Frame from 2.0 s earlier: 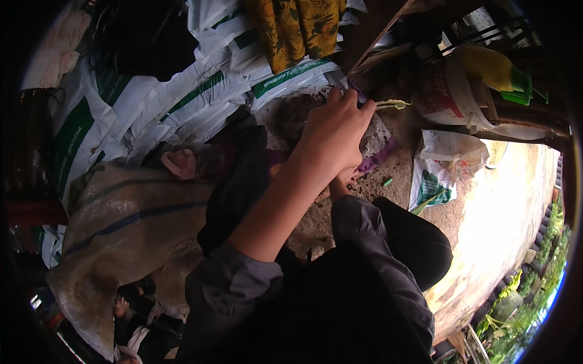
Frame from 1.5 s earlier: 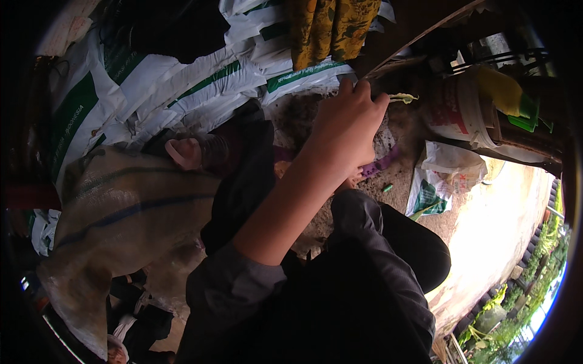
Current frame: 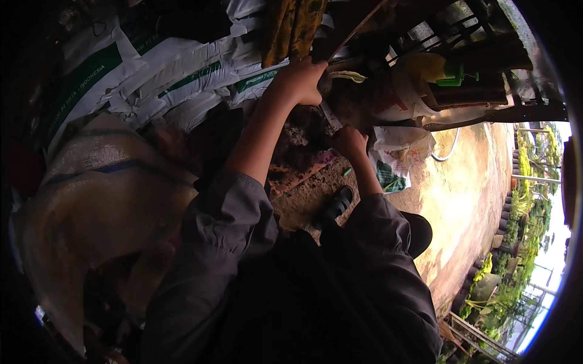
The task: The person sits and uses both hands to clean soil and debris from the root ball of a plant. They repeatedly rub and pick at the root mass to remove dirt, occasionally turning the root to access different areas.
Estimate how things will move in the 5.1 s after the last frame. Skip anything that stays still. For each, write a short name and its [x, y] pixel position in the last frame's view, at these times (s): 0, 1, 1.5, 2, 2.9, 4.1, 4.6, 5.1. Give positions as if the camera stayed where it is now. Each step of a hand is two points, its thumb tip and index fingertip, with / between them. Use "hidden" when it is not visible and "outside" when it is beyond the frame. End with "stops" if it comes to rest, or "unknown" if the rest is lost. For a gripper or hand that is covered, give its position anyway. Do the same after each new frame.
plant with a dark root ball and long variegated leaves: [323, 84] [302, 78] [308, 82] [314, 81] [329, 75] [382, 171] [383, 99] [371, 104]
left hand: [310, 99]/[323, 67] [292, 96]/[298, 63] [298, 102]/[305, 68] [302, 103]/[310, 72] [315, 99]/[325, 67] [384, 155]/[401, 148] [378, 59]/[406, 67] [364, 79]/[381, 83]
right hand: [332, 142]/[336, 139] [315, 147]/[316, 141] [299, 138]/[307, 130] [299, 140]/[307, 135] [305, 142]/[312, 142] [373, 190]/[371, 181] [453, 151]/[452, 137] [431, 113]/[432, 107]

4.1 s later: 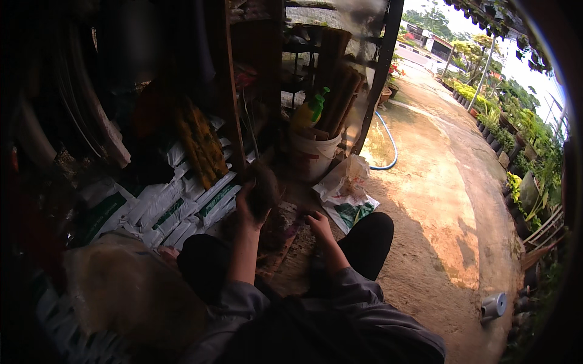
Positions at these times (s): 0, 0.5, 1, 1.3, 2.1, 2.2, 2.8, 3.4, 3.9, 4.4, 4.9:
plant with a dark root ball and long variegated leaves: [261, 188] [239, 159] [254, 168] [249, 173] [250, 175] [250, 174] [248, 176] [243, 176] [244, 175] [241, 173] [236, 176]
left hand: [252, 180]/[262, 171] [222, 146]/[239, 137] [239, 159]/[253, 154] [236, 166]/[250, 158] [239, 169]/[249, 164] [240, 168]/[249, 163] [238, 171]/[248, 165] [232, 170]/[243, 165] [232, 169]/[245, 163] [231, 167]/[245, 159] [223, 170]/[238, 160]
right hand: [306, 215]/[304, 212] [302, 146]/[300, 141] [281, 143]/[281, 140] [275, 145]/[275, 139] [258, 177]/[251, 169] [259, 176]/[252, 168] [257, 181]/[249, 171] [258, 190]/[247, 174] [253, 188]/[243, 174] [259, 180]/[250, 168] [257, 183]/[247, 168]

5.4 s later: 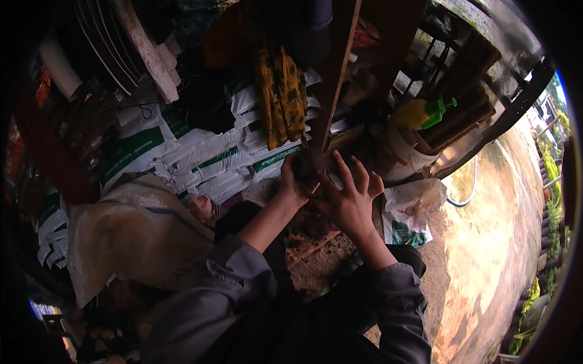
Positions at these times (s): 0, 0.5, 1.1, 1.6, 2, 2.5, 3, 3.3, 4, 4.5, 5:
plant with a dark root ball and long variegated leaves: [308, 169] [318, 173] [323, 172] [318, 172] [321, 176] [320, 177] [316, 177] [317, 177] [312, 170] [313, 171] [315, 175]
left hand: [293, 150]/[314, 150] [303, 154]/[324, 155] [309, 156]/[330, 157] [307, 152]/[328, 155] [312, 157]/[331, 160] [311, 157]/[332, 160] [306, 155]/[329, 156] [302, 153]/[327, 154] [303, 158]/[331, 152] [296, 154]/[324, 151] [297, 155]/[327, 153]
right hand: [320, 199]/[322, 178] [322, 197]/[322, 174] [329, 198]/[325, 176] [326, 199]/[330, 171] [327, 198]/[333, 170] [333, 203]/[336, 178] [336, 204]/[340, 176] [329, 209]/[332, 178] [323, 217]/[326, 190] [321, 211]/[320, 184] [322, 210]/[325, 178]

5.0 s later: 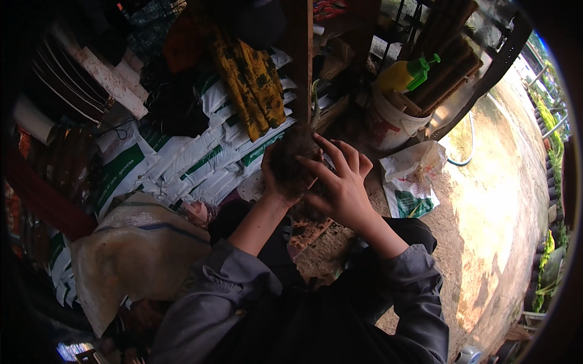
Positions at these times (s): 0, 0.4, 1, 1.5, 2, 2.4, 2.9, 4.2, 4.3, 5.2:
plant with a dark root ball and long variegated leaves: [294, 159] [302, 159] [304, 161] [305, 160] [308, 161] [309, 161] [307, 162] [302, 170] [300, 169] [295, 158]
left hand: [273, 142]/[304, 133] [281, 144]/[312, 140] [290, 142]/[317, 141] [290, 143]/[318, 141] [294, 145]/[318, 143] [297, 145]/[320, 144] [295, 144]/[319, 144] [274, 150]/[312, 141] [273, 151]/[312, 141] [267, 143]/[303, 130]
right hand: [309, 195]/[304, 161] [314, 192]/[308, 169] [318, 188]/[311, 159] [318, 183]/[313, 161] [318, 185]/[316, 166] [322, 184]/[320, 153] [317, 187]/[314, 167] [329, 189]/[338, 148] [327, 192]/[334, 151] [327, 176]/[328, 140]

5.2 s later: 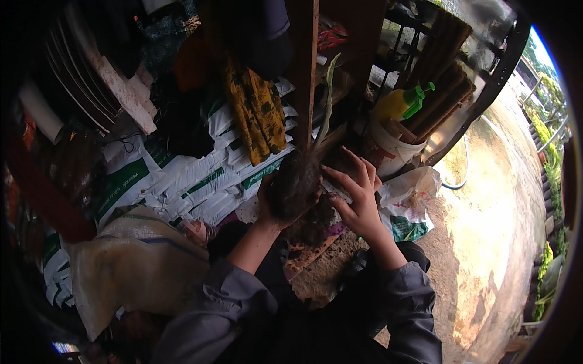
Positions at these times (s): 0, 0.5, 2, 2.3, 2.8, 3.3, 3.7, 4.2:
plant with a dark root ball and long variegated leaves: [295, 184] [296, 185] [313, 181] [310, 180] [307, 178] [305, 174] [304, 175] [293, 178]
left hand: [270, 168]/[304, 157] [275, 168]/[307, 157] [327, 196]/[307, 160] [323, 196]/[301, 156] [320, 194]/[300, 154] [324, 190]/[301, 152] [316, 191]/[295, 153] [276, 165]/[297, 159]
right hand: [325, 201]/[327, 168] [331, 198]/[328, 175] [330, 201]/[324, 187] [340, 198]/[322, 186] [347, 196]/[322, 181] [345, 192]/[328, 178] [342, 195]/[318, 181] [326, 209]/[297, 195]

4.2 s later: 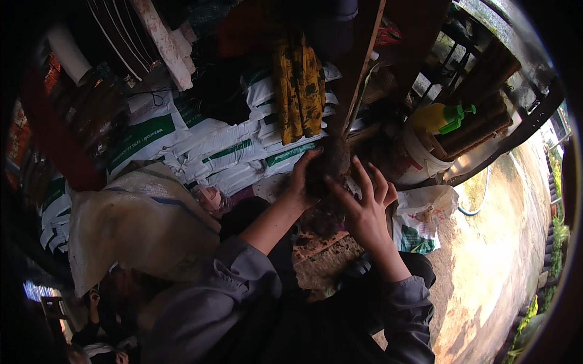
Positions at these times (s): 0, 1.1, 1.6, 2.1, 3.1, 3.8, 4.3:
plant with a dark root ball and long variegated leaves: [328, 167] [329, 181] [333, 185] [330, 181] [326, 180] [344, 194] [346, 195]
left hand: [313, 150]/[335, 148] [309, 157]/[344, 157] [312, 162]/[342, 161] [307, 161]/[342, 161] [306, 159]/[338, 160] [340, 174]/[357, 181] [344, 177]/[358, 181]
right hand: [355, 205]/[331, 184] [358, 206]/[347, 191] [360, 213]/[345, 193] [351, 208]/[341, 187] [367, 195]/[362, 174] [348, 222]/[350, 192] [354, 210]/[363, 171]

